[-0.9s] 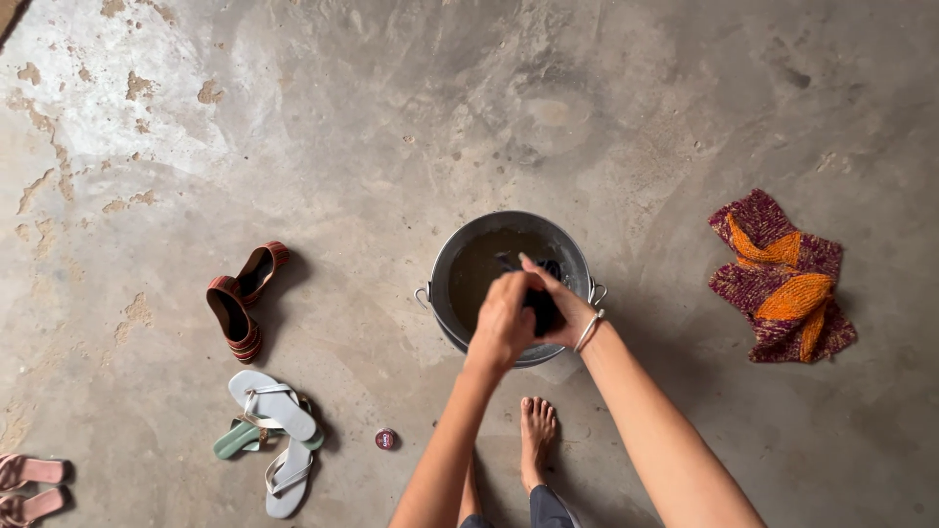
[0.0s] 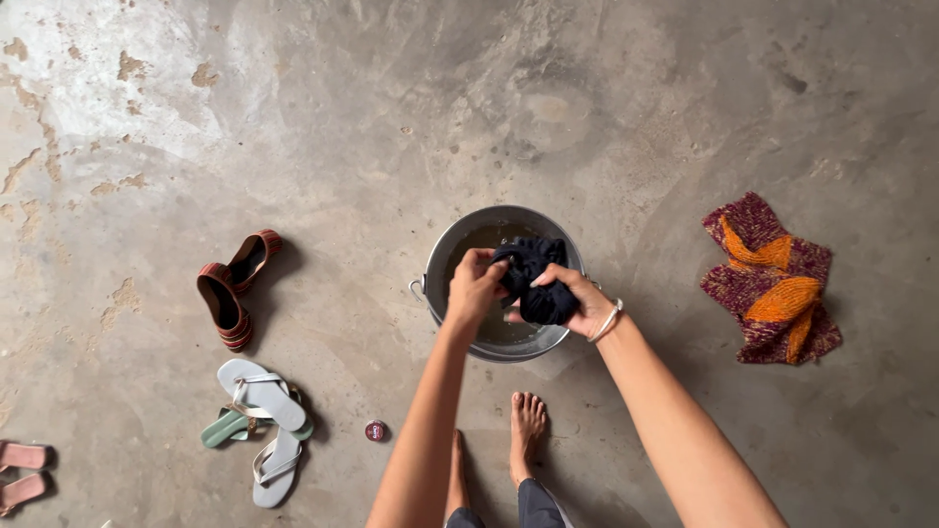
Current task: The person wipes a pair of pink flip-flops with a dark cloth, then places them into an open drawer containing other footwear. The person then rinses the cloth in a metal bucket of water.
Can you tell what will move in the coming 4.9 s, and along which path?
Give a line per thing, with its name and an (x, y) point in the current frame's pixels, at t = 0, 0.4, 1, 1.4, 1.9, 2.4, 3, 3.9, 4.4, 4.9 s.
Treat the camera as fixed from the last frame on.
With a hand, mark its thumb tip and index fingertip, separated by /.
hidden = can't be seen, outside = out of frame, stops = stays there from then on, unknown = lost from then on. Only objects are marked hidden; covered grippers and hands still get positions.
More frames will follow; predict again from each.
dark navy cloth: (537, 282) (532, 291) (525, 313) (510, 292) (521, 279) (537, 320) (507, 274) (542, 286) (547, 319) (526, 288)
left hand: (505, 263)/(497, 256) (500, 274)/(492, 255) (496, 293)/(520, 257) (499, 284)/(496, 280) (487, 274)/(511, 226) (508, 335)/(533, 252) (491, 263)/(486, 264) (504, 272)/(524, 231) (510, 312)/(534, 255) (510, 255)/(504, 259)
right hand: (535, 281)/(512, 276) (525, 289)/(511, 287) (503, 326)/(501, 324) (501, 310)/(520, 275) (510, 299)/(527, 282) (515, 333)/(506, 333) (497, 291)/(520, 256) (520, 296)/(521, 283) (529, 362)/(512, 345) (508, 279)/(530, 256)

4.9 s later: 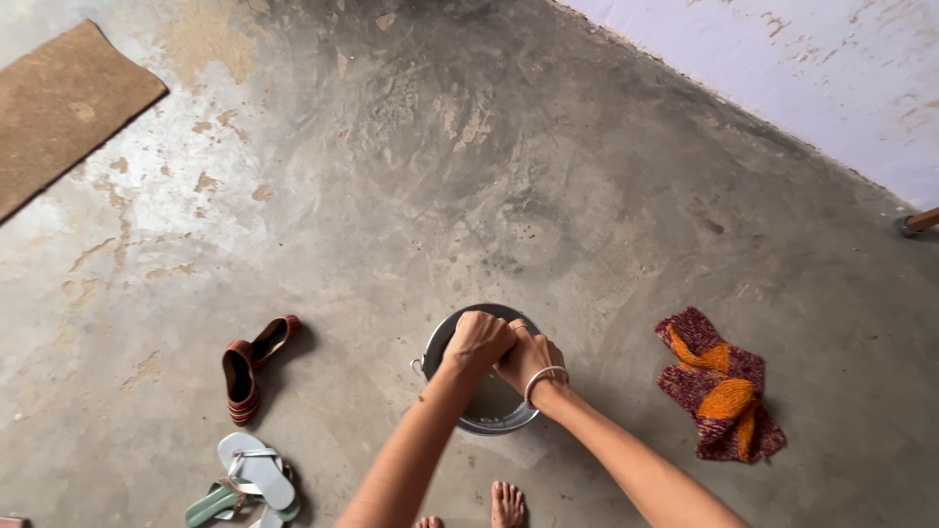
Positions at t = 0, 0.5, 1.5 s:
dark navy cloth: (507, 362) (496, 348) (496, 344)
left hand: (495, 338)/(490, 342) (488, 362)/(488, 351) (422, 366)/(410, 334)
right hand: (492, 354)/(511, 338) (514, 361)/(507, 306) (480, 372)/(506, 338)

